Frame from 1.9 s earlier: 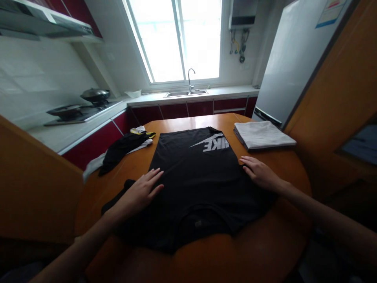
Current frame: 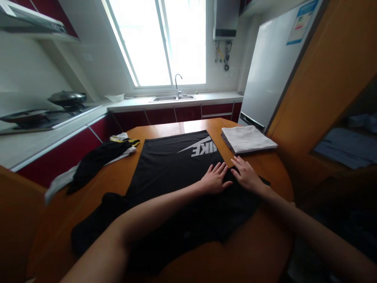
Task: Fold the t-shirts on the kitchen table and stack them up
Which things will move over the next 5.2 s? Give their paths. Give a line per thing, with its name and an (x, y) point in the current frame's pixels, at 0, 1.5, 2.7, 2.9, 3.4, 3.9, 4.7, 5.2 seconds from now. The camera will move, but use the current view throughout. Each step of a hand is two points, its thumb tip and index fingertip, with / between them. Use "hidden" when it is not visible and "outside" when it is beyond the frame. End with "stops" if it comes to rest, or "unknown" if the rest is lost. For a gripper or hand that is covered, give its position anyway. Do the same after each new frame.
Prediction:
black Nike t-shirt: (180, 177) (180, 174) (187, 176) (189, 178) (187, 177) (186, 180) (183, 183) (186, 178)
left hand: (233, 182)/(229, 167) (230, 182)/(231, 170) (124, 201)/(125, 197) (119, 207)/(116, 206) (96, 219)/(96, 218) (85, 235)/(79, 238) (128, 193)/(134, 183) (133, 194)/(136, 192)
right hand: (233, 170)/(230, 161) (247, 166)/(241, 162) (160, 187)/(150, 183) (131, 205)/(123, 197) (131, 202)/(125, 191) outside/(118, 263) (138, 212)/(143, 198) (147, 220)/(143, 213)

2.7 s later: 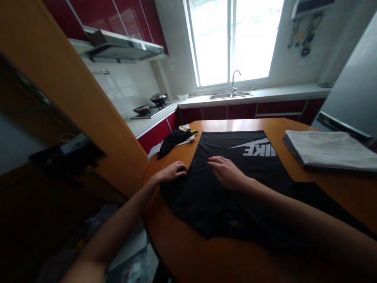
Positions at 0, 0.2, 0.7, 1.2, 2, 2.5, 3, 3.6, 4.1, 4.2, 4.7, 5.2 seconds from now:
left hand: (187, 172)/(187, 170) (184, 175)/(181, 174) (172, 177)/(171, 177) (167, 184)/(163, 184) (195, 166)/(197, 160) (193, 169)/(194, 169) (194, 170)/(192, 171) (187, 163)/(192, 163) (203, 184)/(202, 171) (202, 182)/(202, 170) (196, 179)/(199, 170) (195, 188)/(199, 178)
right hand: (215, 170)/(207, 164) (191, 176)/(187, 169) (192, 174)/(188, 165) (185, 235)/(182, 211) (199, 183)/(201, 174) (202, 192)/(199, 186) (213, 185)/(206, 177) (191, 208)/(188, 198) (197, 195)/(197, 200) (197, 196)/(197, 201) (202, 206)/(198, 207) (201, 206)/(199, 207)

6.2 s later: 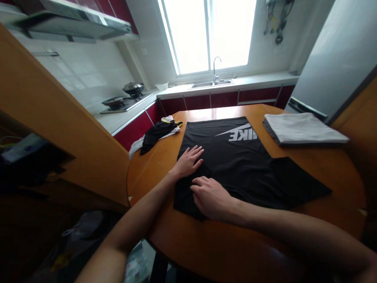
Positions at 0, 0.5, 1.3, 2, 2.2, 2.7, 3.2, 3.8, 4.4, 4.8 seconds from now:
left hand: (203, 160)/(206, 150) (211, 170)/(215, 158) (220, 201)/(231, 178) (259, 172)/(261, 168) (259, 154)/(257, 153) (255, 170)/(259, 159) (266, 183)/(270, 172) (286, 224)/(285, 195) (225, 154)/(235, 148) (262, 184)/(268, 170)
right hand: (196, 192)/(194, 190) (230, 179)/(226, 165) (290, 162)/(284, 156) (309, 166)/(310, 166) (278, 156)/(276, 156) (265, 153)/(263, 153) (272, 147)/(269, 151) (266, 154)/(267, 155) (270, 152)/(269, 152) (264, 153)/(259, 147)

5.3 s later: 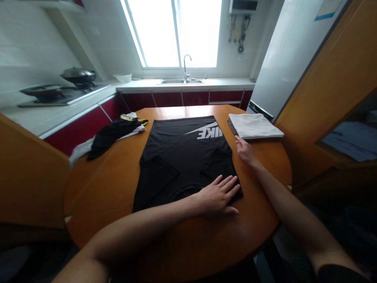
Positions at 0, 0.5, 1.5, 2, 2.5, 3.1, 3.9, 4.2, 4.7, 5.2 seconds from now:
left hand: (241, 216)/(243, 187) (246, 229)/(247, 195) (234, 206)/(250, 203) (151, 155)/(152, 150) (170, 175)/(169, 158) (170, 173)/(170, 157) (164, 169)/(157, 157) (152, 159)/(147, 150) (147, 162)/(146, 155) (149, 163)/(147, 155)
right hand: (235, 142)/(232, 137) (237, 138)/(226, 149) (237, 142)/(232, 139) (224, 152)/(218, 148) (211, 163)/(214, 151) (208, 163)/(211, 150) (218, 156)/(218, 148) (232, 144)/(232, 136) (226, 150)/(225, 144) (222, 150)/(222, 145)

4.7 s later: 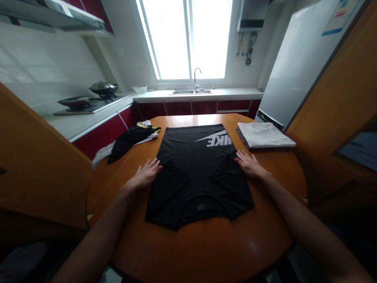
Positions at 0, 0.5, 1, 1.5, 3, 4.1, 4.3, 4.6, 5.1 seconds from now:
black Nike t-shirt: (197, 160) (197, 160) (197, 160) (197, 160) (198, 160) (198, 151) stops
left hand: (160, 166)/(159, 160) (162, 167)/(160, 160) (161, 181)/(168, 171) (162, 212)/(167, 192) (159, 176)/(160, 178) (167, 151)/(166, 150) (168, 151)/(168, 151) (168, 152)/(168, 151) (170, 147)/(169, 146)
right hand: (236, 158)/(235, 152) (233, 158)/(232, 152) (241, 176)/(232, 166) (245, 209)/(235, 194) (242, 168)/(236, 160) (224, 142)/(225, 141) (222, 144)/(223, 142) (223, 145)/(224, 142) (224, 141)/(224, 138)

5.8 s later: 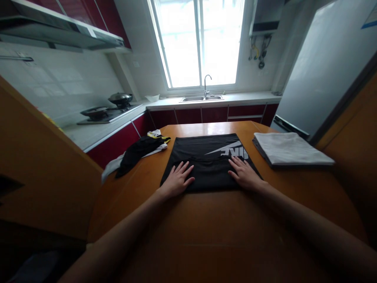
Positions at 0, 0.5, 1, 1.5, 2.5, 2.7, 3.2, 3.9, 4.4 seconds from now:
black Nike t-shirt: (209, 161) (208, 163) (209, 163) (210, 186) (211, 195) (211, 194) (211, 190) (210, 192) (213, 193)
left hand: (194, 177)/(194, 166) (175, 191)/(180, 180) (160, 196)/(170, 193) (138, 241)/(154, 236) (168, 192)/(166, 194) (168, 191)/(165, 193) (168, 187)/(167, 189) (184, 211)/(186, 193) (206, 228)/(208, 200)
right hand: (230, 170)/(228, 161) (245, 184)/(240, 177) (261, 186)/(257, 188) (283, 228)/(276, 231) (252, 185)/(253, 187) (252, 183)/(253, 186) (250, 180)/(251, 182) (243, 208)/(244, 188) (232, 219)/(230, 192)

